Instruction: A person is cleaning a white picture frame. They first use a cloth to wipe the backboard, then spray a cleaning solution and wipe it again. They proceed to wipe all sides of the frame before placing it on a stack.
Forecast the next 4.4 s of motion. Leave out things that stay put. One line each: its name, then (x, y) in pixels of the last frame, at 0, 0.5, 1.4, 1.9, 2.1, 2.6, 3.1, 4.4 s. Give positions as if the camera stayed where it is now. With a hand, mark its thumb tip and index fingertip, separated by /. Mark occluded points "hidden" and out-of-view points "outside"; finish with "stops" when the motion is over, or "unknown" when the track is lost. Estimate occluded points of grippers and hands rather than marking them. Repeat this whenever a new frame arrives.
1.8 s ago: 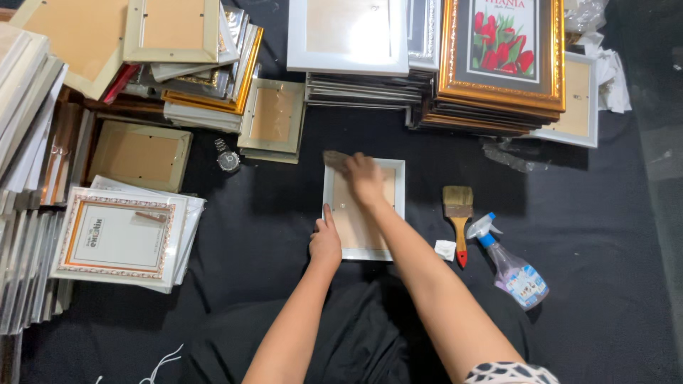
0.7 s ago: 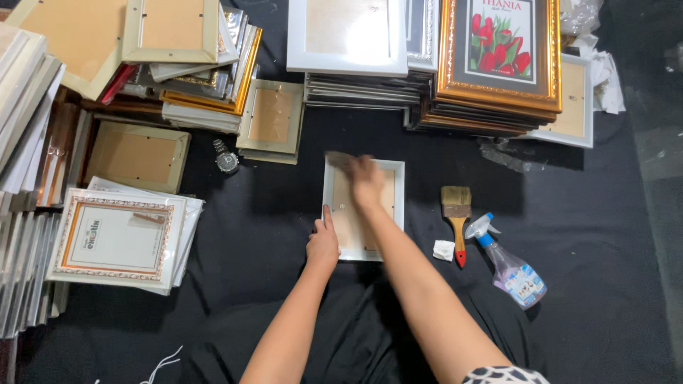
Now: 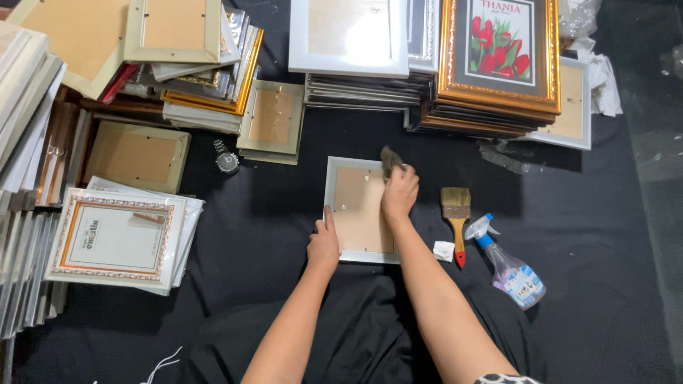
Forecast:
white picture frame: (364, 210) (364, 209) (368, 210) (368, 206) (370, 206) (370, 209) (369, 212) (401, 217)
gray-brown cleaning cloth: (391, 160) (366, 161) (341, 231) (333, 162) (336, 239) (353, 238) (410, 223) (385, 193)
left hand: (339, 252)/(325, 209) (338, 250)/(325, 208) (335, 245)/(325, 208) (344, 248)/(318, 207) (339, 249)/(314, 202) (341, 248)/(323, 213) (344, 240)/(326, 230) (368, 206)/(354, 204)
right hand: (395, 174)/(395, 173) (375, 170)/(372, 168) (346, 252)/(337, 243) (340, 172)/(330, 160) (344, 245)/(332, 240) (367, 253)/(354, 246) (408, 232)/(414, 226) (394, 216)/(393, 201)

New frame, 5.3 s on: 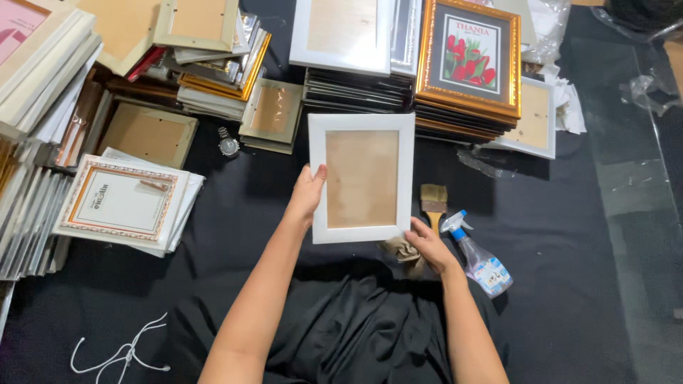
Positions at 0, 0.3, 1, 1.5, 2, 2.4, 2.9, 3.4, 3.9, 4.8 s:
white picture frame: (362, 178) (373, 133) (345, 16) (350, 11) (360, 29) stops
white picture frame: (530, 116) (530, 116) (530, 116) (530, 116) (530, 116) (530, 116) (519, 110) (553, 145) (502, 211) (361, 200)
gray-brown cleaning cloth: (403, 253) (393, 212) (388, 50) (399, 49) (434, 86) (480, 196) (531, 152) (585, 173) (568, 244) (403, 251)
left hand: (323, 163)/(323, 169) (328, 167)/(302, 142) (316, 58)/(287, 28) (304, 64)/(289, 26) (318, 84)/(283, 39) (402, 204)/(403, 178) (419, 212)/(434, 187) (421, 225)/(453, 188) (436, 220)/(463, 198) (332, 176)/(321, 173)
right hand: (399, 231)/(398, 216) (408, 203)/(408, 189) (384, 56)/(396, 52) (387, 74)/(393, 79) (396, 95)/(403, 94) (456, 190)/(451, 193) (506, 142)/(500, 152) (544, 170)/(546, 175) (498, 222)/(499, 225) (384, 226)/(391, 221)

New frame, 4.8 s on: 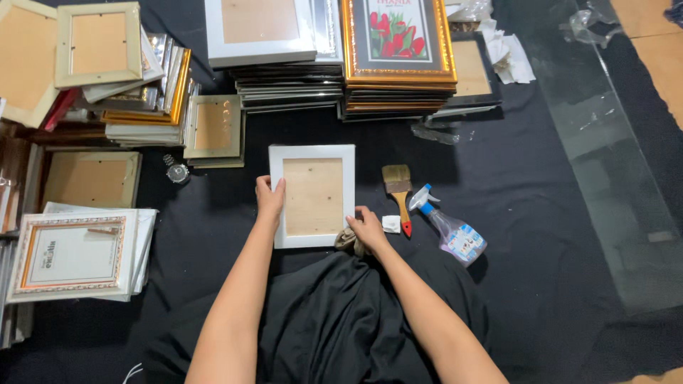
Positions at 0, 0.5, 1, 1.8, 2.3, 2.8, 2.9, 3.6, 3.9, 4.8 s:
gray-brown cleaning cloth: (349, 241) (354, 222) (354, 230) (354, 230) (354, 230) (354, 230) (354, 230) (268, 214) (305, 221) (270, 232)
spray bottle with blue nozzle: (455, 234) (455, 234) (455, 236) (394, 231) (384, 227) (463, 235) (456, 233) stops
left hand: (281, 177)/(270, 177) (285, 189)/(273, 184) (293, 256)/(270, 206) (288, 245)/(280, 204) (287, 246)/(280, 205) (285, 246)/(278, 205) (286, 246)/(279, 205) (276, 233)/(279, 207) (283, 238)/(281, 207) (280, 222)/(285, 192)
right hand: (345, 216)/(353, 210) (359, 204)/(362, 202) (415, 200)/(420, 186) (333, 220)/(341, 211) (349, 198)/(358, 194) (425, 209)/(425, 183) (398, 203)/(398, 188) (285, 235)/(280, 223) (326, 233)/(321, 222) (295, 245)/(291, 241)

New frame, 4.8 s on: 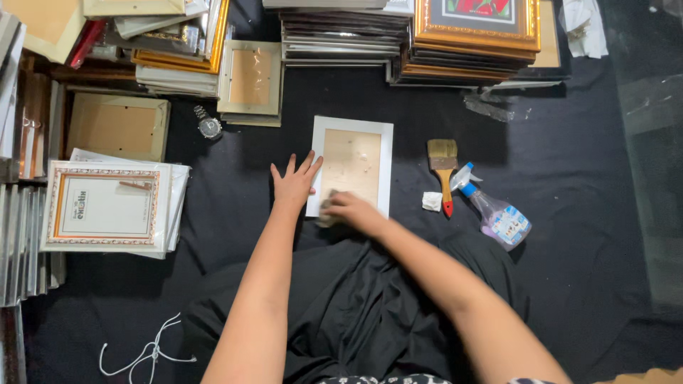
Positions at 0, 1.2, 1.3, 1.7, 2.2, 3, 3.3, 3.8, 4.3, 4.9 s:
gray-brown cleaning cloth: (330, 210) (384, 212) (409, 205) (354, 202) (394, 162) (312, 147) (380, 130) (390, 115) (367, 109) (314, 145)
left hand: (313, 191)/(321, 159) (315, 197)/(322, 163) (320, 193)/(326, 165) (337, 218)/(308, 188) (342, 221)/(314, 188) (334, 218)/(316, 193) (345, 221)/(322, 187) (345, 222)/(322, 187) (344, 224)/(323, 188) (346, 226)/(324, 198)
right hand: (330, 217)/(325, 212) (380, 216)/(373, 212) (403, 207)/(394, 201) (343, 207)/(341, 199) (390, 173)/(394, 160) (308, 164)/(309, 151) (385, 145)/(388, 135) (393, 134)/(403, 127) (369, 124)/(368, 126) (318, 171)/(321, 163)

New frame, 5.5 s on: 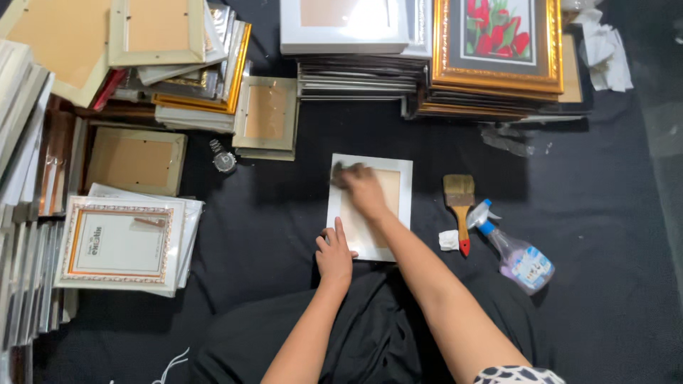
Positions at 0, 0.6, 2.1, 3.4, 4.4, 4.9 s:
gray-brown cleaning cloth: (343, 174) (360, 158) (393, 192) (357, 224) (377, 252) (388, 244)
left hand: (357, 255)/(335, 220) (355, 253)/(331, 219) (352, 254)/(324, 221) (337, 254)/(322, 224) (328, 256)/(325, 219) (325, 257)/(322, 219)
right hand: (345, 180)/(341, 177) (360, 167)/(358, 156) (395, 206)/(392, 188) (351, 228)/(349, 216) (378, 257)/(374, 253) (392, 250)/(384, 243)

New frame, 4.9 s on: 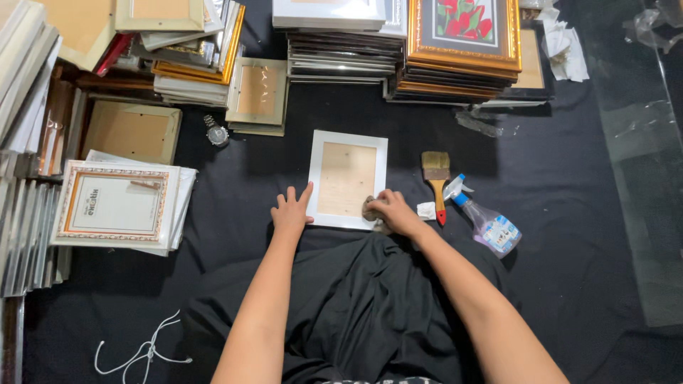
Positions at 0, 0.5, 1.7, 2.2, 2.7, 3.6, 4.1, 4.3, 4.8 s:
gray-brown cleaning cloth: (371, 209) (365, 187) (388, 136) (326, 137) (317, 141) (360, 168) (340, 152) (332, 210) (323, 193)
left hand: (312, 219)/(310, 184) (315, 223)/(304, 187) (326, 223)/(315, 190) (321, 222)/(315, 190) (322, 222)/(316, 190) (322, 221)/(318, 190) (324, 222)/(316, 189) (322, 218)/(314, 188) (328, 223)/(310, 189)
right hand: (375, 214)/(368, 208) (363, 189)/(354, 186) (391, 138)/(394, 135) (319, 141)/(315, 142) (317, 140)/(315, 142) (359, 173)/(357, 169) (345, 157)/(345, 156) (337, 217)/(332, 212) (322, 205)/(319, 194)

